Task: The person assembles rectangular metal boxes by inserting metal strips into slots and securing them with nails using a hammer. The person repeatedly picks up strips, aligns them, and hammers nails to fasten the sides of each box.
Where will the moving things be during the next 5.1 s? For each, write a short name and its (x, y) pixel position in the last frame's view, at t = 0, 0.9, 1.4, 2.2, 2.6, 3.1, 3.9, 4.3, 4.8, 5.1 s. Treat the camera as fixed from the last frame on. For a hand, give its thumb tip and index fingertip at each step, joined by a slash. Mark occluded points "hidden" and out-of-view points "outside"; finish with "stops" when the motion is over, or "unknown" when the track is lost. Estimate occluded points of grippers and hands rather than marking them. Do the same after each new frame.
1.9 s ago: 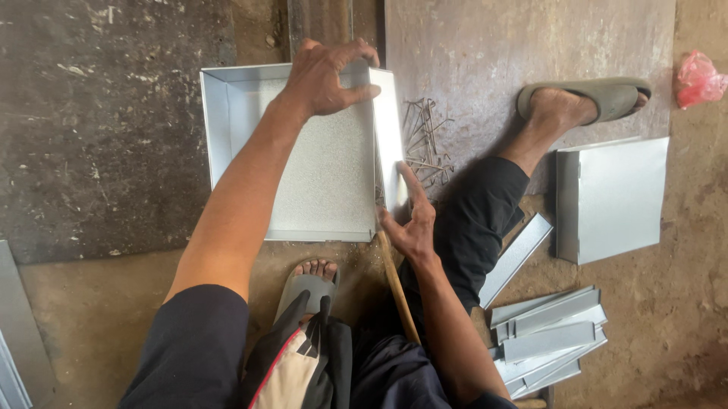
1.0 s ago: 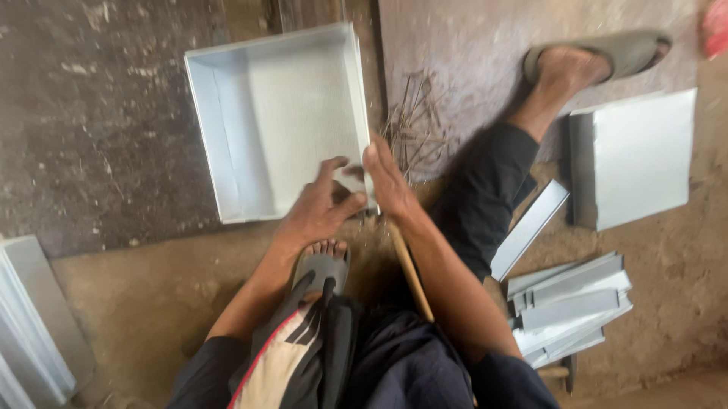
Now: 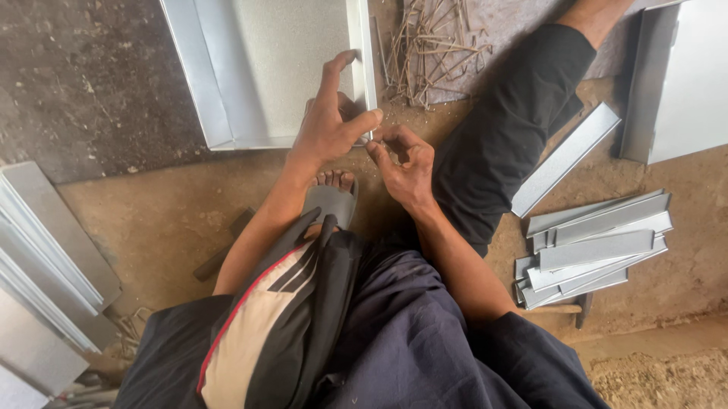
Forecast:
square metal box: (273, 51) (278, 64) (281, 44) (281, 44) (281, 44) (288, 39) (292, 33) (289, 35) (285, 31) (287, 21)
metal side strip: (364, 55) (360, 65) (370, 38) (370, 38) (370, 38) (374, 40) (374, 44) (370, 44) (368, 40) (379, 35)
wooden-handled hammer: hidden hidden hidden hidden (418, 179) (454, 84) outside outside (440, 23) (435, 105)
left hand: (376, 117)/(351, 48) (377, 119)/(347, 53) (366, 100)/(352, 44) (374, 120)/(362, 120) (373, 127)/(373, 122) outside outside outside outside outside
right hand: (371, 147)/(374, 141) (371, 151)/(375, 145) (371, 149)/(376, 137) (376, 147)/(379, 135) (389, 166)/(395, 143) (410, 96)/(420, 85) outside outside (403, 27)/(406, 32) (421, 104)/(416, 96)

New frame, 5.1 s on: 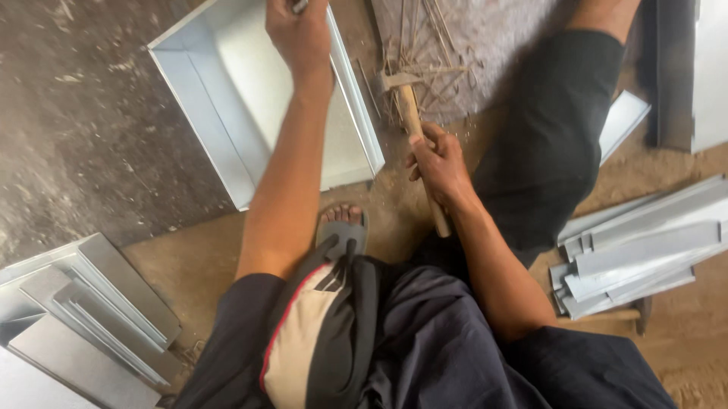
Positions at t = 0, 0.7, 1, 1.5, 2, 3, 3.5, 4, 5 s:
square metal box: (267, 91) (266, 109) (267, 114) (255, 101) (256, 101) (259, 107) (261, 106) (259, 101) (262, 112)
metal side strip: (353, 85) (346, 99) (345, 103) (332, 82) (335, 78) (339, 81) (340, 83) (340, 82) (345, 95)
wooden-handled hammer: (417, 142) (417, 187) (417, 190) (386, 82) (427, 105) hidden hidden (428, 228) (446, 174)
dark wide iron chisel: hidden hidden hidden hidden hidden (257, 277) (248, 269) (296, 154) (296, 176)
left hand: outside (364, 125)/(346, 90) (361, 140)/(341, 90) (364, 134)/(345, 65) (365, 130)/(328, 53) (273, 248)/(265, 236) (252, 250)/(255, 232) (346, 138)/(329, 96) (350, 137)/(353, 104)
right hand: (413, 134)/(410, 124) (409, 183)/(407, 171) (410, 188)/(409, 173) (383, 79)/(377, 68) (420, 92)/(419, 80) (354, 160)/(368, 105) (351, 158)/(364, 100) (355, 159)/(365, 100) (434, 189)/(436, 219)

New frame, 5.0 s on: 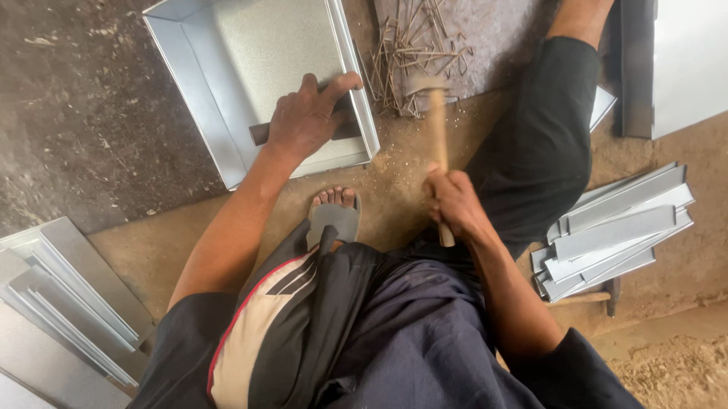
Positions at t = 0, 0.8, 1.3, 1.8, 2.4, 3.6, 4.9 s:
square metal box: (264, 77) (276, 99) (278, 90) (274, 93) (270, 101) (265, 104) (354, 95)
metal side strip: (350, 62) (359, 87) (359, 94) (354, 99) (352, 94) (346, 97) (458, 96)
wooden-handled hammer: (439, 153) (412, 186) (412, 186) (412, 186) (417, 190) (386, 102) (407, 189)
dark wide iron chisel: (309, 127) (320, 147) (286, 81) (278, 38) (276, 42) (273, 47) hidden
left hand: (347, 114)/(353, 78) (357, 149)/(351, 92) (327, 116)/(311, 42) (328, 82)/(318, 15) (341, 45)/(317, 27) (333, 42)/(321, 34) (239, 230)/(232, 219)
right hand: (427, 170)/(428, 200) (399, 112)/(406, 89) (335, 54)/(347, 5) (327, 53)/(336, 3) (394, 132)/(410, 106) (386, 117)/(390, 144) (444, 148)/(452, 124)

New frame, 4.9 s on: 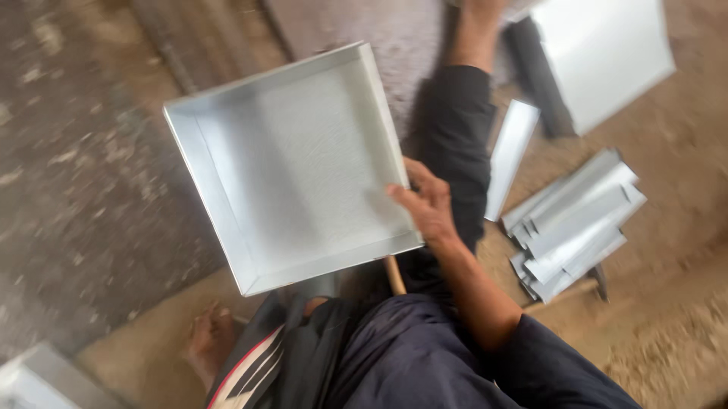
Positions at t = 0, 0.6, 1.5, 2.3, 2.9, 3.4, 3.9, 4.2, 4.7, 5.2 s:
square metal box: (293, 168) (661, 99) hidden hidden (623, 34) stops
open-sided folded metal tray: hidden hidden hidden outside (175, 148) (219, 145) (213, 144) stops
bent nail: hidden hidden hidden hidden hidden hidden (375, 75) (393, 94) (368, 232) (364, 201)
bent nail: hidden hidden hidden hidden hidden hidden hidden hidden (346, 214) (323, 201)
left hand: (224, 309)/(215, 298) (341, 257)/(349, 241) (175, 273)/(161, 264) outside (219, 226)/(200, 233) (278, 228)/(278, 213) (230, 236)/(222, 230) (235, 218)/(230, 212) (348, 212)/(343, 204) (327, 196)/(327, 207)
right hand: (393, 189)/(395, 166) (672, 99)/(682, 87) (498, 91)/(498, 79) (432, 153)/(434, 147) (420, 158)/(426, 159) (353, 80)/(362, 81) (362, 54)/(360, 56) (382, 82)/(381, 88) (360, 234)/(355, 235) (403, 205)/(385, 197)

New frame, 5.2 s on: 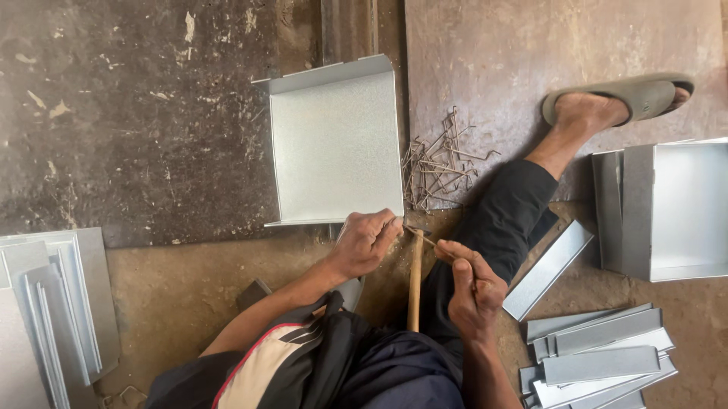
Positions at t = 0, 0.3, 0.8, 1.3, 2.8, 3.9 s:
bent nail: (428, 240) (446, 261) (458, 198) (436, 105) (403, 66) (369, 76)
bent nail: (394, 225) (378, 253) hidden hidden hidden hidden
left hand: (400, 223)/(393, 232) (407, 257)/(405, 277) (376, 123)/(375, 126) (389, 124)/(385, 123) (389, 129)/(386, 129) (386, 128)/(389, 114)
right hand: (461, 257)/(447, 245) (479, 252)/(463, 253) (484, 191)/(468, 192) (471, 90)/(453, 98) (435, 46)/(418, 57) (363, 77)/(379, 95)

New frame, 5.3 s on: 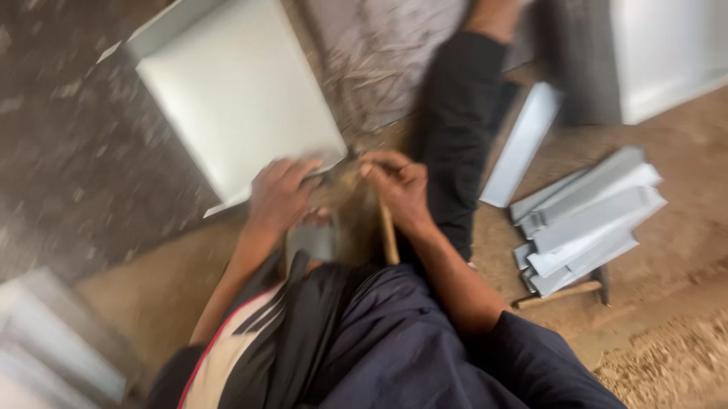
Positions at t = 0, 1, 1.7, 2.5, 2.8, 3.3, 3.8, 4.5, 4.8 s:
open-sided folded metal tray: (237, 97) (248, 117) (249, 120) (243, 110) (251, 99) (234, 93) (234, 93) (231, 101) (237, 104)
bent nail: (355, 161) (335, 169) (333, 171) (324, 176) hidden hidden hidden hidden hidden
metal side strip: (520, 144) (520, 144) (520, 144) (520, 144) (520, 144) (534, 145) (352, 139) outside (274, 31)
left hand: (318, 182)/(317, 162) (315, 177)/(316, 164) (314, 178)/(316, 166) (309, 184)/(322, 167) (309, 185)/(321, 170) (296, 175)/(294, 150) (372, 140)/(369, 114) outside outside
right hand: (365, 169)/(363, 160) (346, 174)/(344, 168) (348, 171)/(342, 167) (337, 174)/(334, 165) (374, 156)/(383, 134) (497, 162)/(527, 163) (408, 150)/(389, 157) (326, 94)/(344, 36) (300, 104)/(314, 46)

